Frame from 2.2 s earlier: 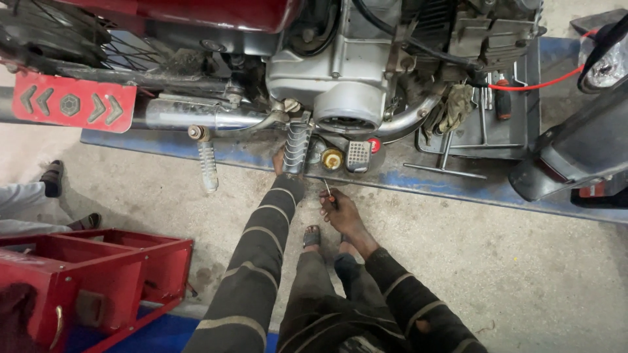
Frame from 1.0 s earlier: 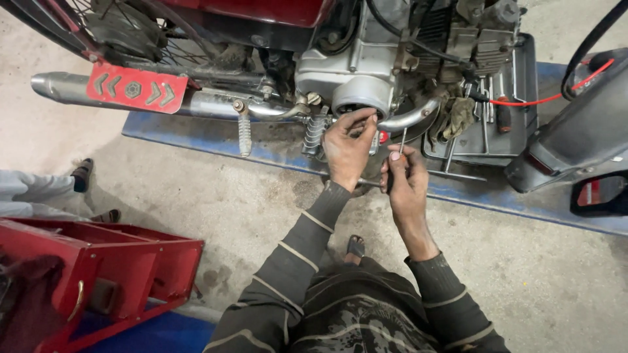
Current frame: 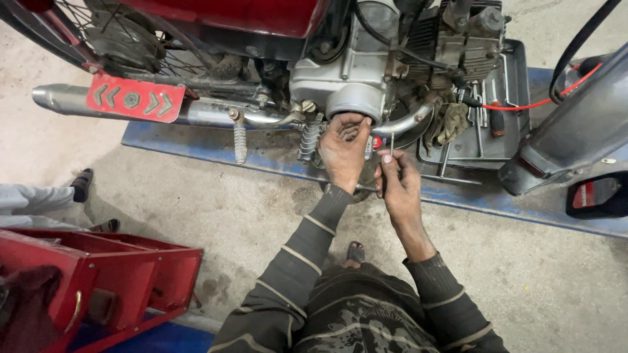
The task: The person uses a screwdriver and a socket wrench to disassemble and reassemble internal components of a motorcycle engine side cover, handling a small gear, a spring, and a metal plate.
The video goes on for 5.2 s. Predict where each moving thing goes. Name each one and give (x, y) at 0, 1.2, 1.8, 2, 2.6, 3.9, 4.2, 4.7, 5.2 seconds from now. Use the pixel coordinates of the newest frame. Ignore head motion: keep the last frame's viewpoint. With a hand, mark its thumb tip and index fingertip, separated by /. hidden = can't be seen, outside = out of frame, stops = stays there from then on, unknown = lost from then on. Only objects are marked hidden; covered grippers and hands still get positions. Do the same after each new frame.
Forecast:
orange and black screwdriver: (388, 166) (385, 161) (388, 165) (386, 160) (380, 154) (410, 143) (414, 134) (412, 146) (383, 132)
left hand: (367, 121)/(361, 120) (364, 121)/(358, 123) (364, 127)/(361, 122) (378, 124)/(390, 110) (384, 139)/(408, 113) (381, 144)/(393, 111) (383, 136)/(395, 107) (356, 127)/(340, 93) (366, 119)/(341, 93)
right hand: (389, 156)/(380, 152) (386, 151)/(379, 148) (386, 157)/(384, 148) (387, 152)/(381, 141) (389, 146)/(379, 135) (411, 140)/(409, 130) (426, 125)/(435, 125) (393, 129)/(395, 130) (372, 133)/(388, 120)

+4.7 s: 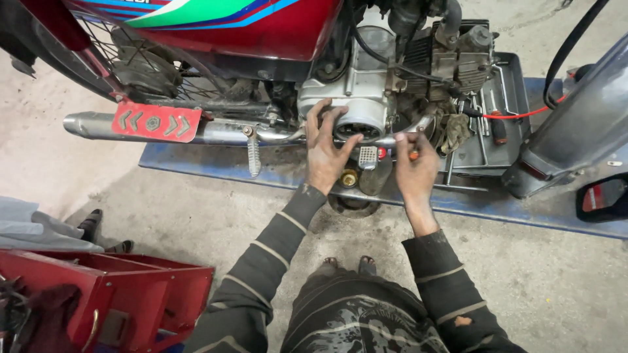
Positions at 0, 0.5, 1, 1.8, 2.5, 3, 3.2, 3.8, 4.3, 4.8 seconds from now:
orange and black screwdriver: (415, 153) (387, 141) (385, 140) (422, 133) (425, 117) (428, 122) (445, 125) (455, 158) (452, 157) hidden
left hand: (361, 138)/(345, 108) (370, 130)/(346, 107) stops
right hand: (396, 139)/(399, 140) (377, 144)/(392, 131) (379, 145)/(391, 133) (456, 107)/(433, 125) (471, 109)/(439, 125) (476, 110)/(445, 126) (492, 113)/(460, 129) (444, 156)/(451, 152) (412, 115)/(398, 140) (401, 109)/(394, 130)

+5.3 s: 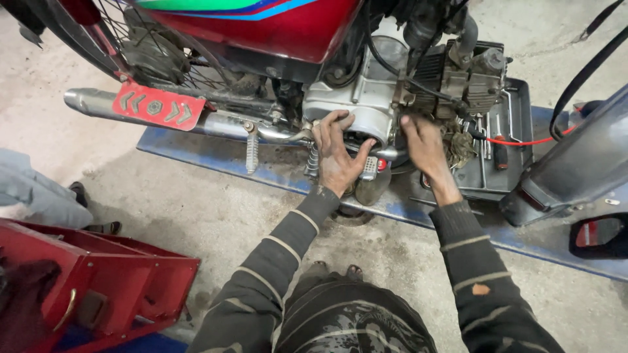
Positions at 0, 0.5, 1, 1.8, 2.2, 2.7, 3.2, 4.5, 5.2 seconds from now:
orange and black screwdriver: hidden hidden (444, 174) (384, 184) (353, 177) (349, 180) (348, 178) (347, 177) (357, 177)
left hand: (373, 142)/(352, 119) (374, 143)/(352, 120) (374, 141)/(353, 119) (353, 149)/(357, 145) (359, 156)/(360, 145) (355, 159)/(358, 148) (353, 158)/(356, 149) (354, 148)/(362, 145) (362, 146)/(372, 146)
right hand: (406, 120)/(404, 135) (403, 113)/(404, 129) (440, 176)/(441, 175) (379, 195)/(391, 183) (353, 186)/(361, 182) (346, 188)/(357, 184) (352, 189)/(361, 189) (337, 187)/(352, 185) (342, 182)/(355, 189)

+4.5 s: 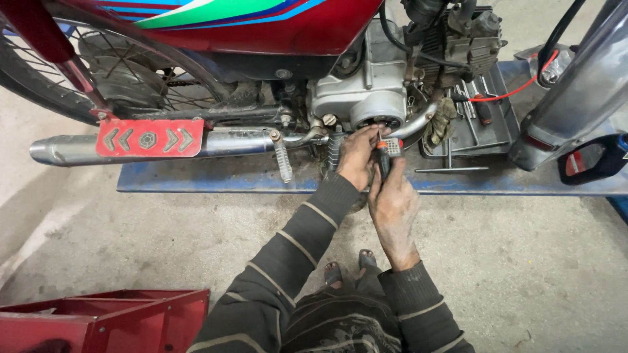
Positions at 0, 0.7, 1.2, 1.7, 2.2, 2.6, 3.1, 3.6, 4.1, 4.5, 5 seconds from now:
orange and black screwdriver: (384, 157) (386, 156) (386, 156) (386, 157) (375, 160) stops
right hand: (376, 169)/(389, 164) (379, 163)/(391, 167) (382, 170)/(395, 172) (377, 168)/(388, 175) (433, 125)/(417, 138) (417, 94)/(408, 115) (423, 92)/(415, 106) (417, 90)/(414, 112) stops

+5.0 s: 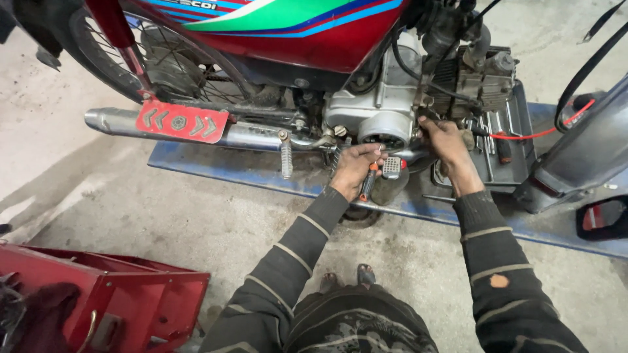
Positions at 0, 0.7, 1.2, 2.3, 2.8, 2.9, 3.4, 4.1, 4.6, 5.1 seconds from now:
orange and black screwdriver: (370, 176) hidden hidden (382, 179) (387, 179) (387, 178) (384, 174) (469, 192) (476, 170) (476, 170)
steel T-handle socket wrench: (458, 184) (458, 184) (458, 184) (458, 184) (458, 184) (458, 184) (458, 184) (458, 184) (464, 181) (459, 208)
left hand: (380, 153)/(381, 149) (390, 150)/(378, 145) (388, 146)/(381, 145) (387, 155)/(387, 148) (391, 151)/(386, 145) (391, 151)/(387, 146) (388, 151)/(387, 145) (389, 145)/(386, 142) (389, 141)/(389, 140) (415, 199)/(415, 194)
right hand: (418, 120)/(415, 136) (422, 123)/(416, 141) (422, 124)/(417, 141) (385, 178)/(371, 182) (395, 173)/(373, 173) (395, 173)/(375, 173) (384, 171)/(370, 177) (467, 180)/(473, 186) (458, 191)/(468, 188) (445, 235)/(449, 231)

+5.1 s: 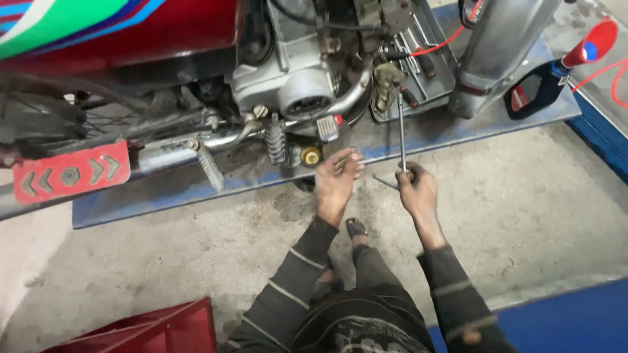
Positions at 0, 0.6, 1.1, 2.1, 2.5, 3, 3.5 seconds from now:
steel T-handle socket wrench: (402, 142) (324, 191) (327, 190) (313, 185) (379, 176) (416, 84) (400, 77)
left hand: (357, 154)/(355, 148) (324, 166)/(327, 159) (324, 164)/(332, 157) (317, 162)/(324, 159) (361, 188)/(360, 183) (370, 161)/(371, 158) (289, 170)/(282, 176)
right hand: (399, 173)/(401, 167) (335, 229)/(338, 210) (339, 230)/(340, 210) (322, 221)/(319, 204) (374, 206)/(374, 197) (417, 101)/(416, 104) (334, 179)/(332, 176)

